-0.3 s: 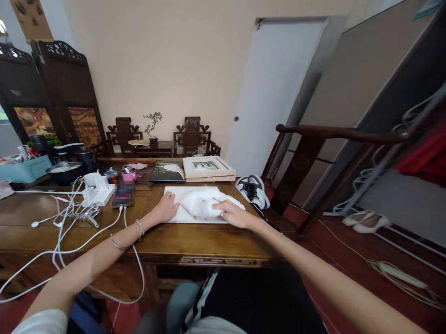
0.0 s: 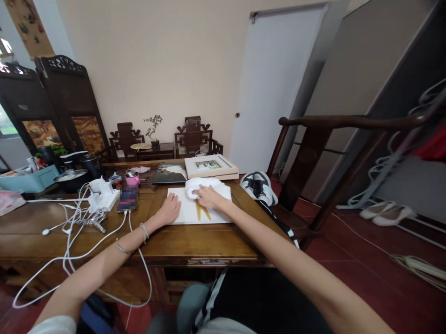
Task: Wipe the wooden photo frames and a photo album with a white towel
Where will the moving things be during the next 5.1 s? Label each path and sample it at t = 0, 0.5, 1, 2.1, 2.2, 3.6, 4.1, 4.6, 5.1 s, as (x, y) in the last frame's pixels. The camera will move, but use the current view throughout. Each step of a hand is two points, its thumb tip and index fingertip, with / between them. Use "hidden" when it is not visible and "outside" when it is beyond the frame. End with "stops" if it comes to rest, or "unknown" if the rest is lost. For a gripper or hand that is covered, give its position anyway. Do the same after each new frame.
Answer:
white towel: (207, 188) (206, 198) (193, 210) (226, 197) (233, 211) (203, 196) (216, 192) (202, 210) (211, 187)
left hand: (180, 203)/(180, 199) (178, 205)/(182, 199) (172, 190)/(177, 192) (181, 204)/(181, 199) stops
right hand: (203, 200)/(194, 199) (211, 211)/(201, 213) (201, 225)/(191, 232) (234, 210)/(227, 212) (246, 227)/(239, 230) (200, 210)/(190, 207) (209, 199)/(202, 199) (210, 225)/(200, 230) (203, 192)/(197, 191)

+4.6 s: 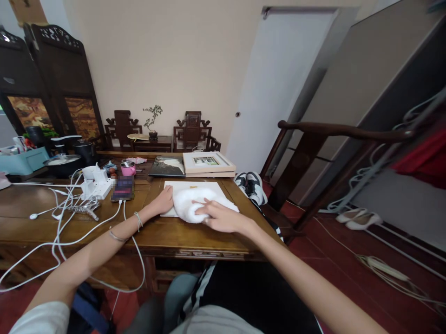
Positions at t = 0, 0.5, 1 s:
white towel: (199, 203) (208, 182) (205, 203)
right hand: (205, 218)/(196, 223) (201, 187)/(194, 185) (219, 217)/(216, 222)

